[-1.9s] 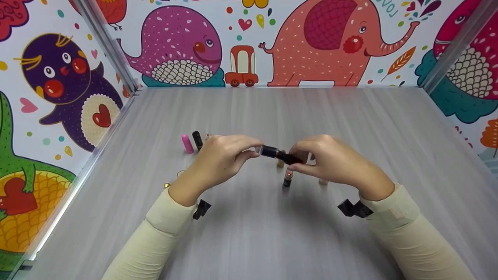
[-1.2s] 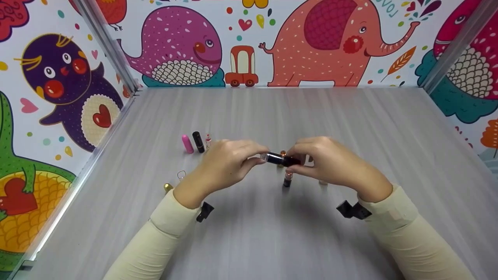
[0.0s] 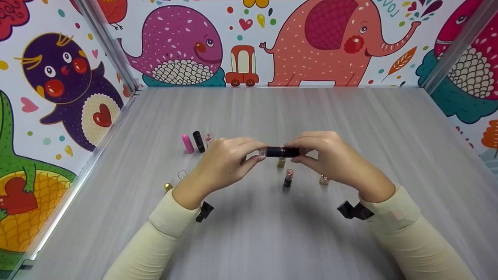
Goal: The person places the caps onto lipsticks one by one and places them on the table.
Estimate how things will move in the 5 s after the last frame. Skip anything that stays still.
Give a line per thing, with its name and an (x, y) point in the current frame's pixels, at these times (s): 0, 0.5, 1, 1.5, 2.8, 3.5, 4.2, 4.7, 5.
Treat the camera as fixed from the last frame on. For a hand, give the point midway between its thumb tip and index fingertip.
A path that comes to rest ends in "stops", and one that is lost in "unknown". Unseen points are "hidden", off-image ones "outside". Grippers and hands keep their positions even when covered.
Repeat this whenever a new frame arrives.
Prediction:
black lipstick cap with clear top: (270, 152) (269, 152) (269, 153) (269, 154) (269, 154) (261, 145) (239, 142) (233, 142) (230, 142)
black lipstick: (290, 152) (289, 153) (290, 154) (290, 155) (289, 155) (275, 146) (246, 146) (237, 146) (234, 147)
left hand: (266, 157) (265, 157) (264, 157) (265, 157) (264, 157) (256, 147) (239, 142) (232, 141) (230, 142)
right hand: (289, 159) (288, 160) (289, 160) (288, 161) (287, 162) (289, 154) (294, 148) (300, 144) (299, 145)

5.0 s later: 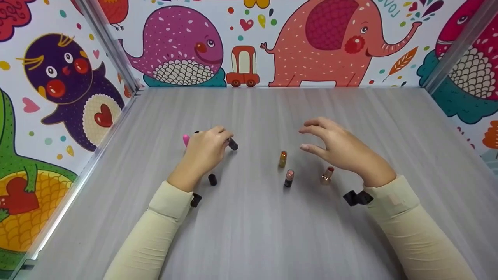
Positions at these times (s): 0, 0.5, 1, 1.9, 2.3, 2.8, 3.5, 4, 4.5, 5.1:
left hand: (231, 142) (229, 143) (228, 144) (225, 143) (226, 143) (227, 141) (226, 141) (227, 163) (217, 181) (214, 175)

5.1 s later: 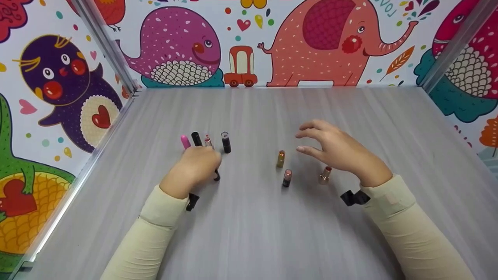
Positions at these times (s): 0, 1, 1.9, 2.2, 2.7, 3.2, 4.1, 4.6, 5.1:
plain black lipstick cap: (216, 176) (219, 181) (220, 180) (220, 180) (217, 156) (219, 145) (243, 150) (254, 158) (259, 163)
pink lipstick with black base: (287, 178) (287, 178) (283, 179) (283, 181) (283, 181) (285, 174) (284, 164) (277, 168) (278, 170)
left hand: (212, 175) (214, 173) (215, 174) (215, 175) (214, 162) (218, 152) (241, 156) (251, 163) (254, 167)
right hand: (297, 150) (283, 176) (282, 191) (281, 195) (280, 196) (286, 186) (280, 178) (277, 182) (275, 183)

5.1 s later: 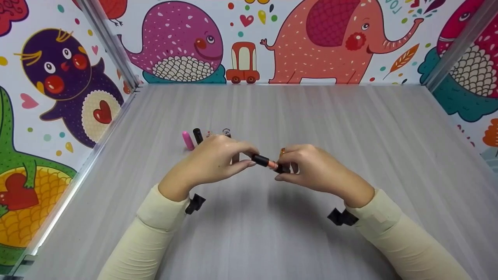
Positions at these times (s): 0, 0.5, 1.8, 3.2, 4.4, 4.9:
plain black lipstick cap: (261, 160) (260, 162) (262, 164) (263, 163) (254, 147) (251, 146)
pink lipstick with black base: (280, 167) (281, 168) (280, 165) (281, 165) (264, 153) (258, 153)
left hand: (256, 164) (256, 167) (256, 171) (258, 168) (255, 150) (252, 148)
right hand: (277, 180) (277, 180) (273, 176) (274, 173) (281, 161) (282, 160)

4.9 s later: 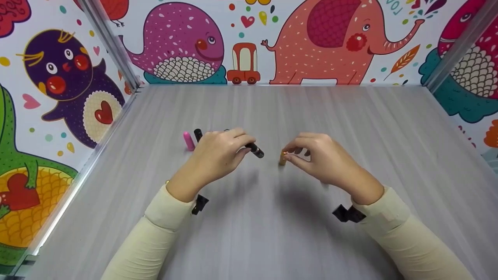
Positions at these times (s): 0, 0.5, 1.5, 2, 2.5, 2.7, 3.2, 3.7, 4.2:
plain black lipstick cap: (252, 147) (245, 142) (246, 141) (246, 139) (242, 138) (242, 136) stops
pink lipstick with black base: (259, 153) (251, 148) (249, 147) (247, 146) (242, 145) stops
left hand: (253, 149) (246, 145) (246, 142) (240, 139) (235, 138) (235, 137) (219, 130) (197, 164) (184, 177)
right hand: (283, 161) (289, 153) (313, 130) (311, 132) stops

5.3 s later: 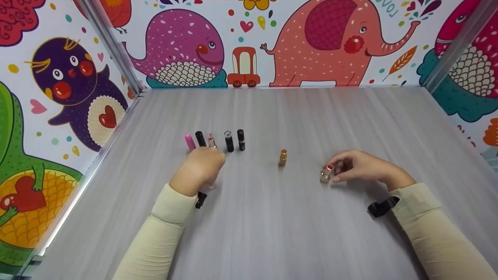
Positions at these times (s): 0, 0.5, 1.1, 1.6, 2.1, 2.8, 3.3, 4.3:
clear lipstick cap: (210, 185) (210, 185) (211, 186) (209, 186) (218, 182) (229, 176) (241, 163) (233, 157)

